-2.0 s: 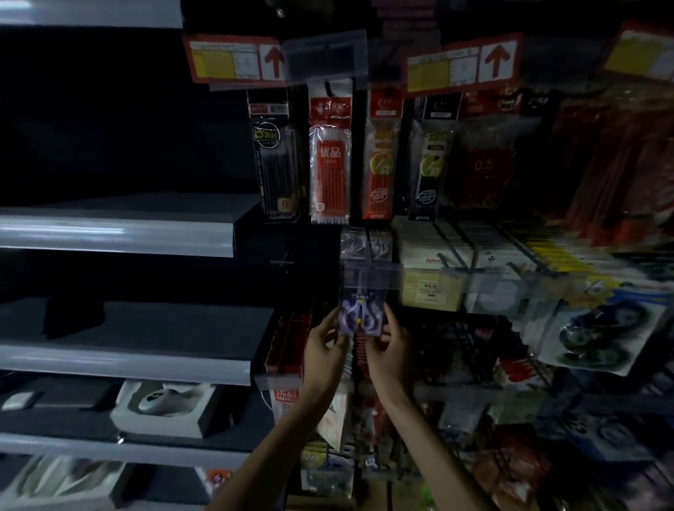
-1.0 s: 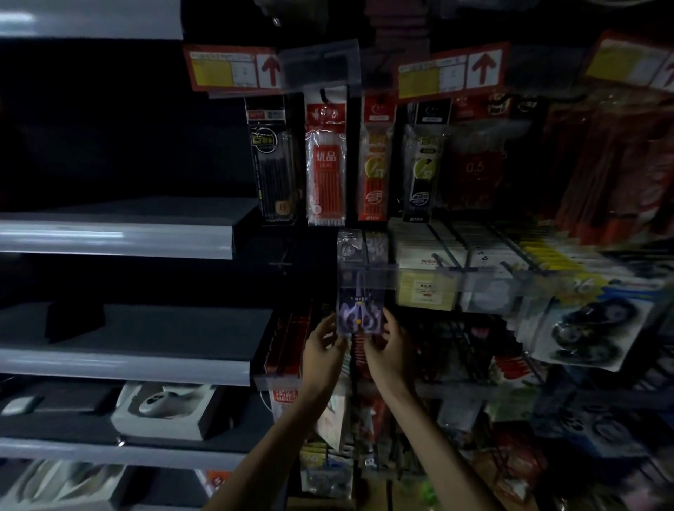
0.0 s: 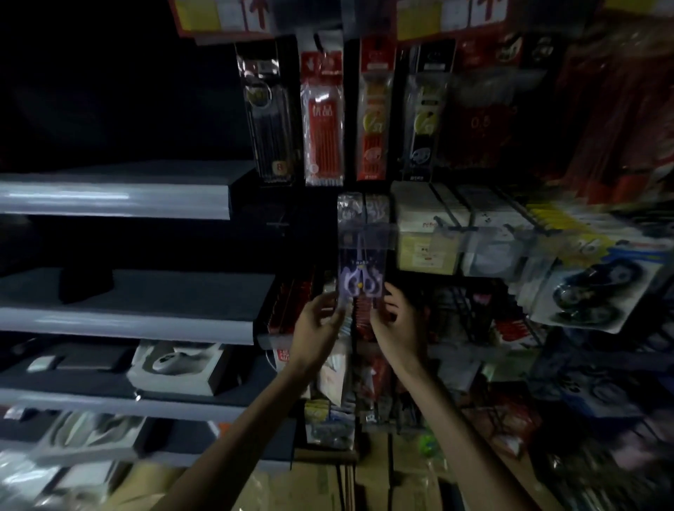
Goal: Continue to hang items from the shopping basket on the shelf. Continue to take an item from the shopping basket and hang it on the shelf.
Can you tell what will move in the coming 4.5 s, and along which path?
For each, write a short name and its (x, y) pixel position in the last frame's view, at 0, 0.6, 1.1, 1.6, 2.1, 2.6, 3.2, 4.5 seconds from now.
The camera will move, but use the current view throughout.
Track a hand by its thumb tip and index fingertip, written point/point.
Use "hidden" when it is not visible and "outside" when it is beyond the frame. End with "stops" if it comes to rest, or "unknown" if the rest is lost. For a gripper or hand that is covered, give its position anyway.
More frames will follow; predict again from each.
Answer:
purple scissors pack: (361, 263) (348, 270) hidden hidden hidden hidden hidden hidden
left hand: (344, 306)/(338, 293) (210, 475)/(205, 439) outside unknown
right hand: (373, 305)/(383, 282) (243, 425)/(253, 386) outside outside unknown

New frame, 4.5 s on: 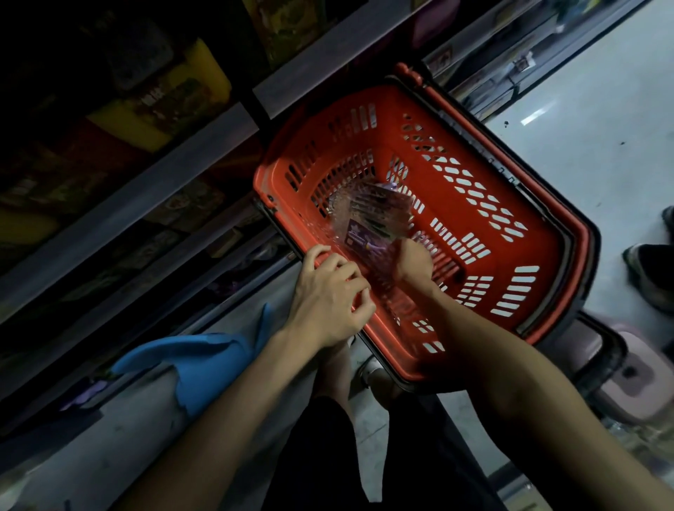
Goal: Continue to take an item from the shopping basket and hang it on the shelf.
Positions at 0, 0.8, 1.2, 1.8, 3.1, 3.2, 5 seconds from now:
purple scissors pack: hidden (364, 202) (330, 188) (332, 185) hidden hidden hidden
left hand: (365, 287)/(362, 290) (365, 209)/(345, 196) (338, 202)/(330, 218) (336, 202)/(329, 214) unknown
right hand: (398, 253)/(393, 251) (410, 249)/(401, 237) (382, 268)/(396, 249) (386, 265)/(391, 264) unknown

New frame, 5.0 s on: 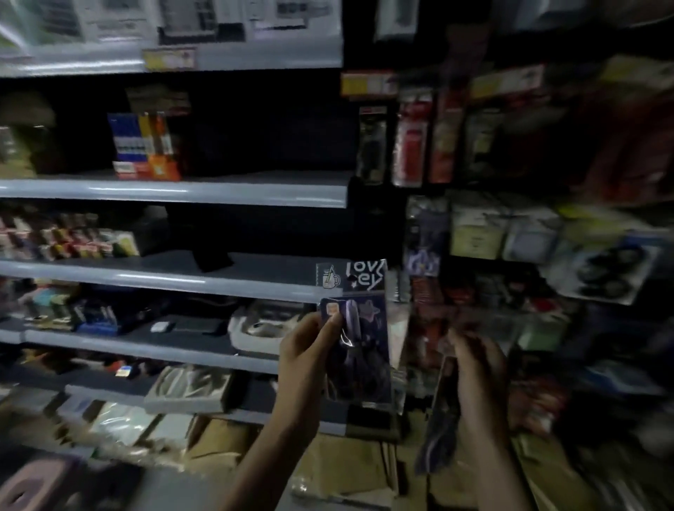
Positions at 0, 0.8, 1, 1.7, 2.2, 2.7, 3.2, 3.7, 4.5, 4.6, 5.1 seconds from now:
purple scissors pack: (355, 332) (436, 262) (438, 261) (439, 285) (447, 289) (441, 265) (436, 251) (433, 249) stops
purple scissors pack: (442, 411) hidden hidden (478, 322) (479, 330) (465, 294) (457, 287) (450, 288) (450, 286) (451, 288) (454, 292)
left hand: (339, 319)/(349, 336) (423, 257)/(429, 268) (422, 254)/(424, 267) (424, 274)/(426, 273) (418, 240)/(413, 229) (420, 223)/(430, 208) (421, 225)/(430, 208) (418, 229)/(425, 210) (429, 240)/(425, 209) (429, 239)/(426, 208) (408, 257)/(402, 243)
right hand: (450, 327)/(446, 335) (468, 245)/(465, 262) (460, 244)/(454, 245) (455, 271)/(451, 271) (460, 264)/(458, 262) (456, 240)/(455, 239) (450, 231)/(446, 232) (445, 227)/(443, 227) (443, 228)/(442, 229) stops

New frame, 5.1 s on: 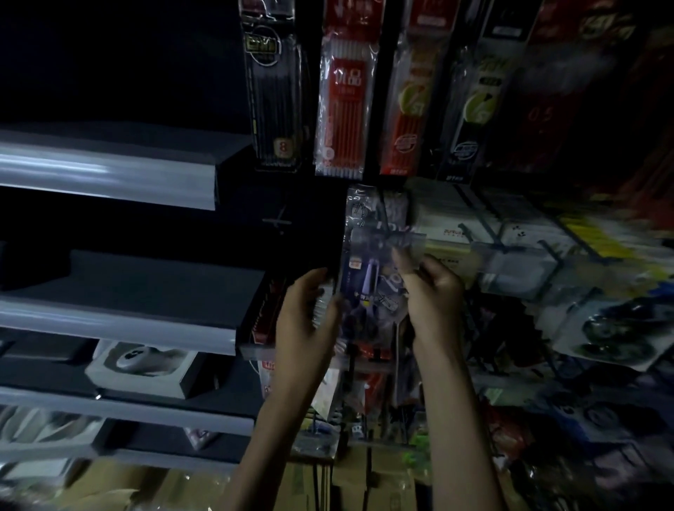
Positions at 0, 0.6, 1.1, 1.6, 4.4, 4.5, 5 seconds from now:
purple scissors pack: (372, 287) (377, 288) (368, 281) (369, 263) (374, 266) stops
purple scissors pack: (405, 363) (414, 386) (382, 376) (381, 343) (437, 388) (435, 395) (444, 414)
left hand: (337, 296)/(330, 270) (346, 320)/(347, 299) (340, 318)/(333, 288) (347, 298)/(338, 266) (404, 412)/(409, 411) (410, 415)/(411, 412) (399, 394)/(401, 379)
right hand: (397, 252)/(397, 258) (394, 281)/(397, 280) (385, 289)/(394, 289) (387, 267)/(391, 277) (505, 358)/(479, 342) (489, 357)/(466, 347) (463, 382)/(464, 380)

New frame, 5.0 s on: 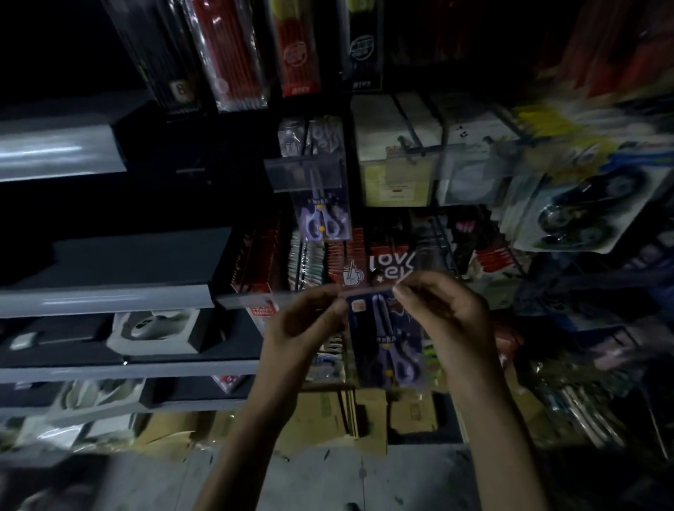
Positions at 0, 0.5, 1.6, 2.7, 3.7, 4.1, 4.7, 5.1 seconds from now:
purple scissors pack: (383, 321) (363, 318) (341, 293) (315, 227) (310, 225) (314, 219) (317, 219) (319, 214)
left hand: (339, 311)/(345, 298) (326, 286)/(333, 286) (262, 186)/(278, 165) (259, 184)/(273, 158) (272, 221)/(279, 197) (293, 238)/(292, 230) (296, 251)/(293, 244) (296, 252)/(297, 249)
right hand: (399, 291)/(399, 289) (387, 278)/(384, 282) (342, 265)/(345, 273) (333, 182)/(330, 187) (327, 183)/(329, 182) (331, 183)/(339, 182) (335, 251)/(355, 227) (335, 249)/(352, 235)

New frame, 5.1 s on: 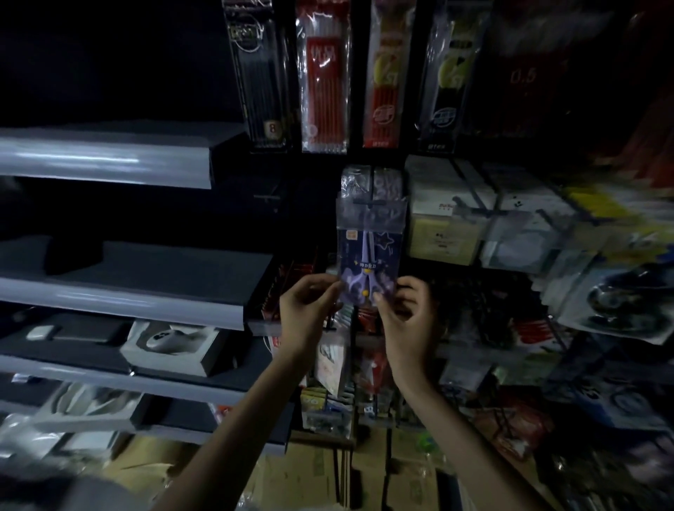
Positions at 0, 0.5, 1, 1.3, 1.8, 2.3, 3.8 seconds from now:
purple scissors pack: (369, 256) (369, 242) (367, 247) stops
left hand: (337, 289)/(337, 286) (340, 265)/(341, 264) (340, 282)/(342, 264) (341, 280)/(343, 260) (345, 294)/(338, 266) (343, 274)/(338, 269) (315, 318)/(312, 309)
right hand: (377, 292)/(396, 281) (378, 265)/(395, 259) (371, 291)/(390, 265) (373, 286)/(391, 257) (372, 289)/(394, 263) (372, 275)/(394, 270) (377, 314)/(386, 298)

